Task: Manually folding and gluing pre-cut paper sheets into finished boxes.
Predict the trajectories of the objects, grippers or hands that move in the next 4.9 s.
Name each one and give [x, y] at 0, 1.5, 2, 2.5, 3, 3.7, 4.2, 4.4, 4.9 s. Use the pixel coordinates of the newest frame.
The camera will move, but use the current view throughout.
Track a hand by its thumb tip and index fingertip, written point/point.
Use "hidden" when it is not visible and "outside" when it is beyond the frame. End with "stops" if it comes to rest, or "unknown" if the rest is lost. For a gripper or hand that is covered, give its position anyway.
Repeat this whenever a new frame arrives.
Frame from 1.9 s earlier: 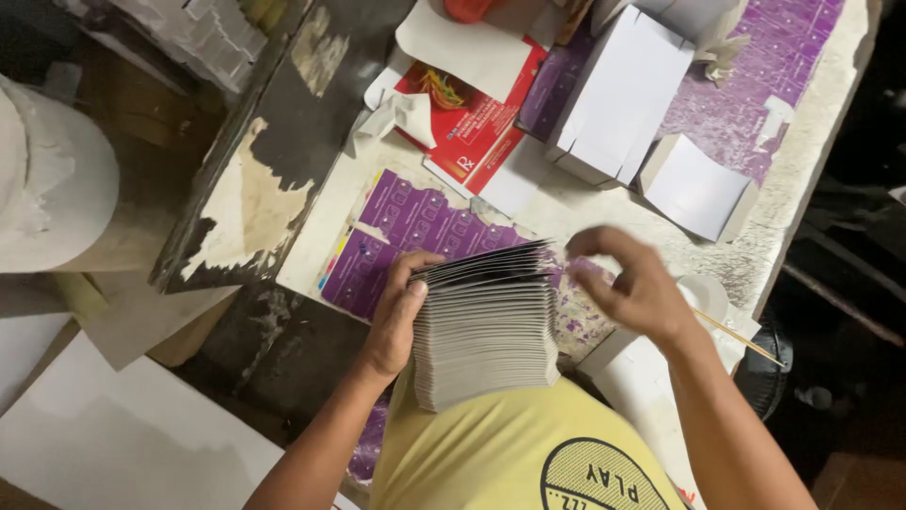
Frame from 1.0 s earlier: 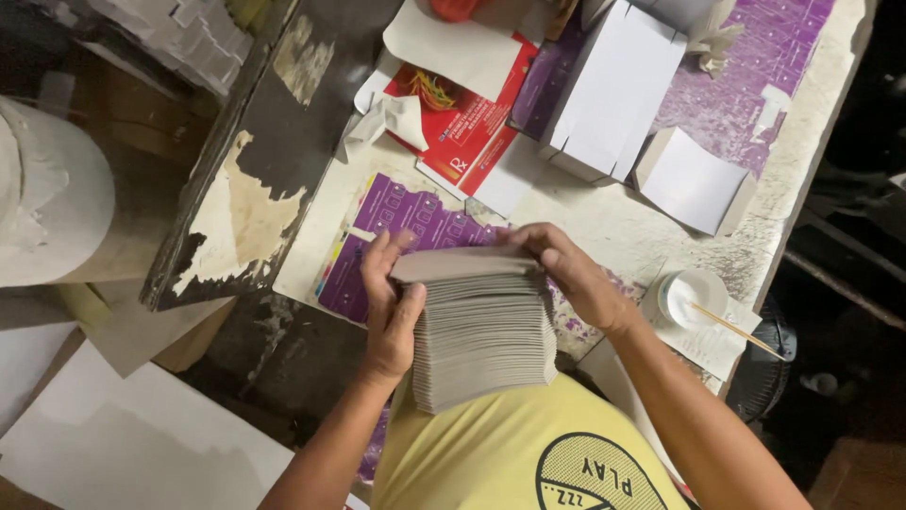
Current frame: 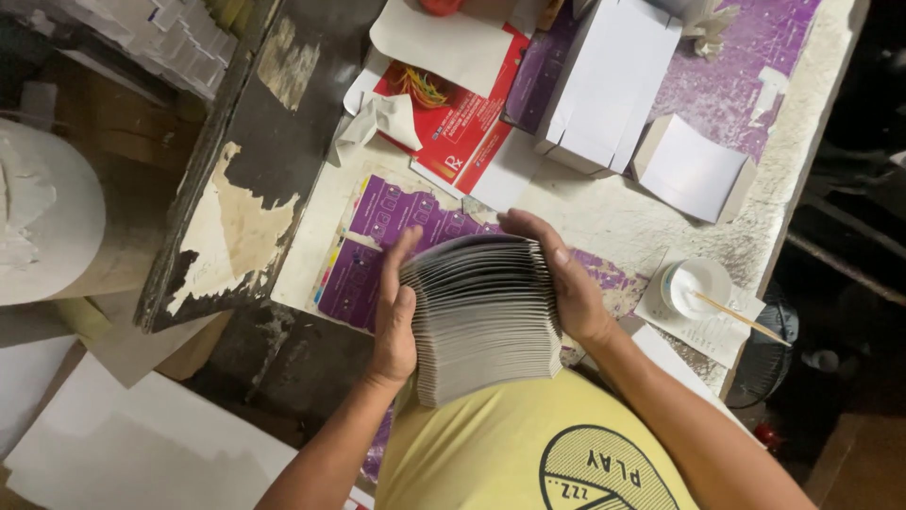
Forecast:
thick stack of folded paper box blanks: [483, 317] [492, 300] [482, 292] [589, 269] [776, 404] [776, 435] [762, 431] stops
left hand: [408, 290]/[409, 231] [450, 329]/[425, 260] [522, 294]/[524, 218] [676, 278]/[678, 266] [815, 456]/[833, 323] [809, 492]/[860, 375] [789, 489]/[851, 379] [793, 481]/[851, 379] [794, 473]/[857, 378]
right hand: [559, 249]/[513, 210] [553, 341]/[558, 252] [523, 333]/[536, 246] [613, 313]/[621, 247] [729, 344]/[692, 311] [734, 356]/[696, 323] [720, 347]/[687, 318] [721, 350]/[687, 322] [727, 349]/[693, 319]

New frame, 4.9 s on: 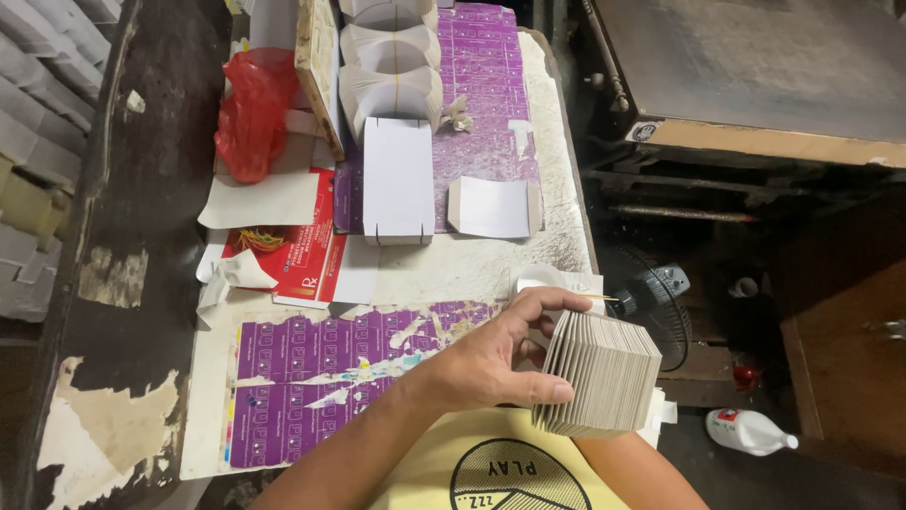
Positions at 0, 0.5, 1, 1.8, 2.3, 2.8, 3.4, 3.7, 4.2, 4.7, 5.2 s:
thick stack of folded paper box blanks: [597, 374] [590, 363] [587, 369] [586, 367] [590, 365] [587, 361] [547, 347] [541, 359] [578, 372] stops
left hand: [567, 396]/[587, 307] [517, 358]/[551, 337] [581, 398]/[539, 343] [562, 383]/[540, 333] [559, 366]/[549, 331] [538, 349]/[544, 293] [520, 349]/[535, 288] [502, 327]/[512, 310] [555, 418]/[537, 323] [554, 414]/[538, 331] [546, 409]/[536, 324]
right hand: [570, 327]/[545, 317] [575, 325]/[548, 312] [573, 326]/[546, 319] [576, 326]/[546, 317] [568, 335]/[552, 323] [584, 327]/[561, 315] [517, 334]/[514, 317] [537, 314]/[514, 320] [556, 347]/[546, 333] [558, 346]/[546, 334] [571, 342]/[556, 328]

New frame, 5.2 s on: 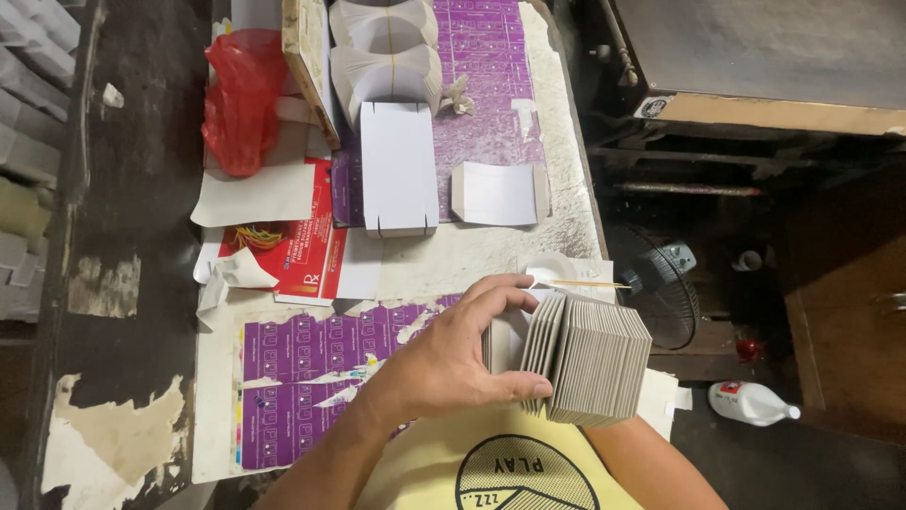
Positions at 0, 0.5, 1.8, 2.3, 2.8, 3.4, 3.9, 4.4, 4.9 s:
thick stack of folded paper box blanks: [583, 356] [574, 350] [580, 357] [581, 353] [584, 353] [497, 345] [558, 297] [558, 356] [569, 224]
smaller stack of folded paper box blanks: hidden hidden hidden hidden hidden [427, 335] [472, 181] [502, 93] [512, 81]
left hand: [545, 396]/[533, 308] [552, 362]/[533, 306] [509, 356]/[535, 277] [565, 393]/[521, 316] [554, 384]/[527, 311] [444, 358]/[436, 289] [438, 192]/[424, 139] [481, 86]/[463, 52] [495, 72]/[470, 49]
right hand: [570, 322]/[554, 308] [581, 321]/[561, 305] [560, 308]/[536, 290] [564, 316]/[542, 299] [563, 309]/[539, 296] [522, 332]/[499, 308] [596, 319]/[574, 291] [591, 377]/[572, 352] [599, 226]/[597, 204]

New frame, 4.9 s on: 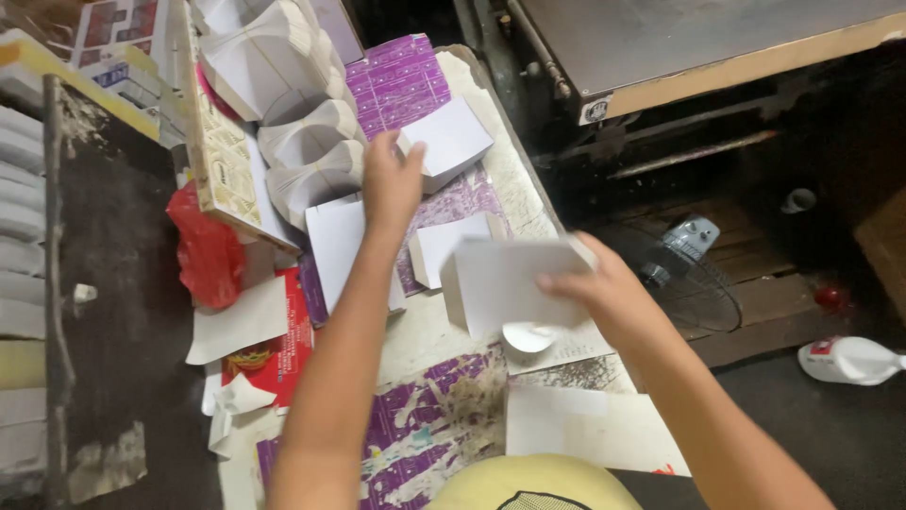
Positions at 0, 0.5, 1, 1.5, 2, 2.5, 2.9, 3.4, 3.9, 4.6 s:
thick stack of folded paper box blanks: [517, 283] [465, 257] [470, 260] [379, 421] [391, 414] [506, 465] [507, 477] [502, 480] [498, 447] [488, 450]
smaller stack of folded paper box blanks: [444, 144] [435, 167] stops
left hand: [421, 146]/[394, 131] [447, 250]/[405, 225] [442, 261]/[416, 243] [373, 455]/[302, 424] [377, 438]/[344, 421] outside/[403, 425] outside/[458, 438] outside/[456, 434] outside/[419, 482] outside/[412, 473]
right hand: [542, 283]/[543, 253] [467, 253]/[486, 215] [477, 256]/[496, 222] [421, 422]/[401, 374] [424, 417]/[412, 386] [465, 399]/[452, 415] [475, 409]/[463, 398] [464, 410]/[446, 408] [514, 373]/[493, 377] [482, 391]/[462, 397]

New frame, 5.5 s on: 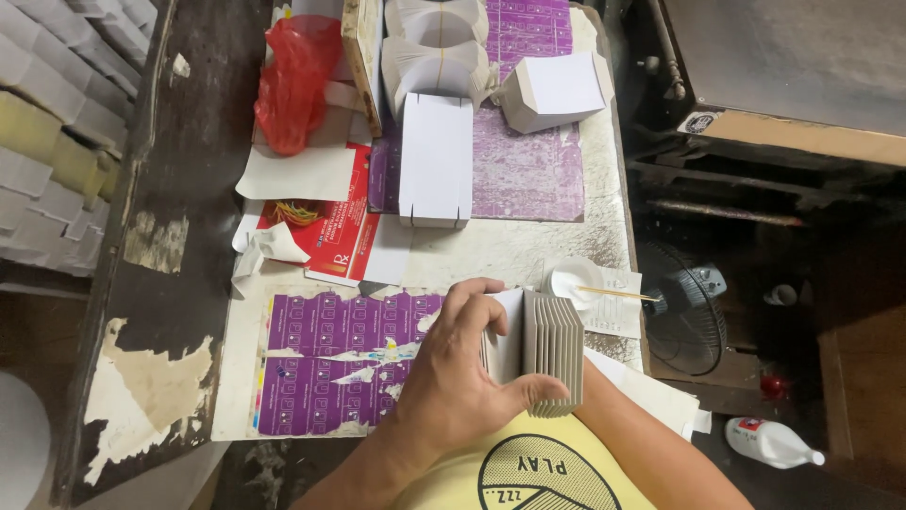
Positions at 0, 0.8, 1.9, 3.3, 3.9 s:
thick stack of folded paper box blanks: [538, 350] [536, 350] [530, 350] [483, 328] [558, 190]
left hand: [562, 395]/[497, 326] [549, 382]/[497, 327] [538, 378]/[492, 328] [465, 351]/[433, 299] [452, 356]/[437, 322]
right hand: [526, 302]/[509, 311] [525, 306]/[508, 313] [518, 305]/[498, 315] [517, 304]/[518, 273] [579, 168]/[586, 163]

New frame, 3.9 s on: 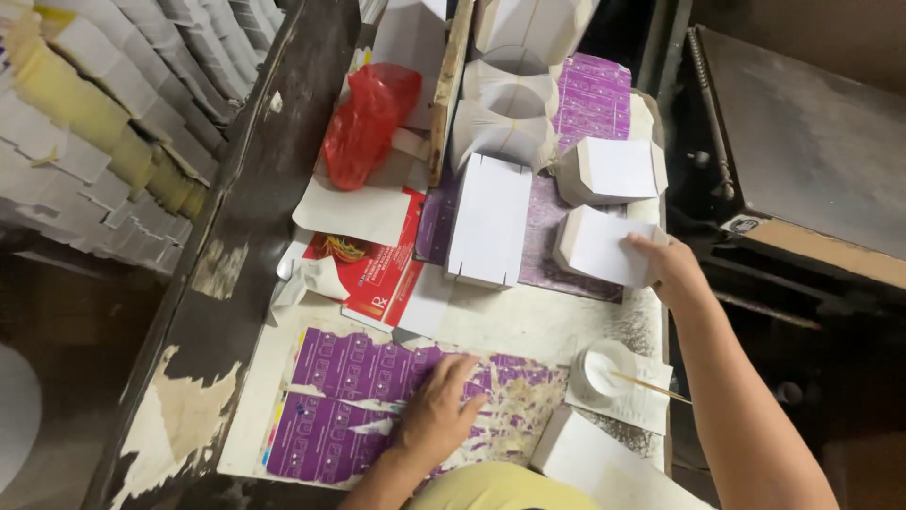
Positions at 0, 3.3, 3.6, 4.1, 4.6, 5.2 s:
thick stack of folded paper box blanks: [606, 246] [796, 179] stops
flat white rectangular paper block: [602, 460] [668, 359] [706, 361] [620, 409] [579, 461] [692, 474]
left hand: [487, 395]/[478, 358] [460, 298]/[470, 283] [544, 281]/[540, 259] [457, 386]/[449, 362] [450, 415]/[445, 383] [504, 416]/[475, 390]
right hand: [635, 232]/[640, 227] [659, 405]/[672, 360] [671, 398]/[711, 360] [610, 458]/[631, 407] outside/[587, 448] outside/[697, 459]

